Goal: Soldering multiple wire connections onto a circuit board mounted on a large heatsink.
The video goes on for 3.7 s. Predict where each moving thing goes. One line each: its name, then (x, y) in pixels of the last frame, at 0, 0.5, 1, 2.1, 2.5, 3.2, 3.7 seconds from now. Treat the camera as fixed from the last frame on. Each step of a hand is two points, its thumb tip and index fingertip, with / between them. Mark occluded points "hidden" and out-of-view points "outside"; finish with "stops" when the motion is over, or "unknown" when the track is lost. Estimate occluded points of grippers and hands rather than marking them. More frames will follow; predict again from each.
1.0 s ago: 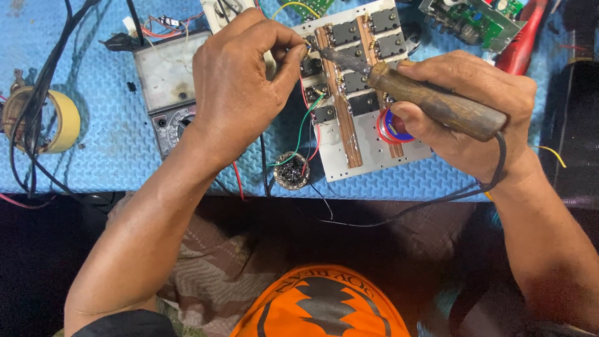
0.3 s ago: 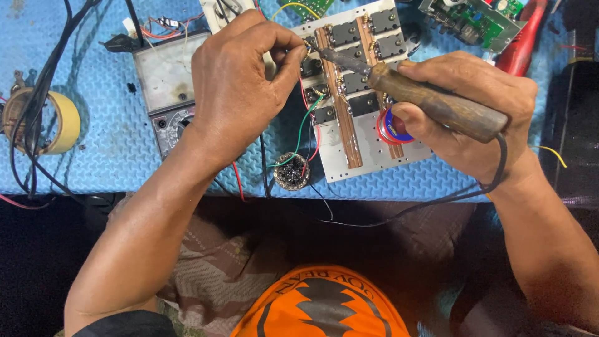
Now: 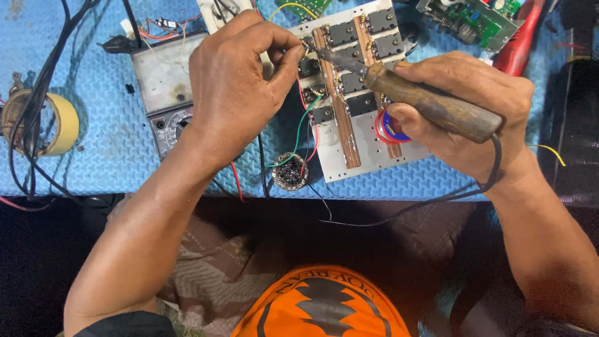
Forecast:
wooden-handled soldering iron: (407, 93) (407, 93) (407, 94) (439, 77) (443, 79) (455, 72) (480, 67)
thin blue wire: hidden hidden hidden hidden (302, 53) (308, 75) (305, 92)
left hand: (299, 52)/(297, 47) (299, 50)/(297, 47) (299, 52)/(297, 46) (299, 52)/(299, 46) (296, 62)/(294, 59) (300, 89)/(296, 88) (296, 126)/(287, 137)
right hand: (390, 109)/(405, 71) (390, 108)/(404, 73) (391, 109)/(404, 74) (427, 98)/(442, 60) (426, 98)/(447, 63) (441, 89)/(458, 59) (466, 88)/(486, 53)

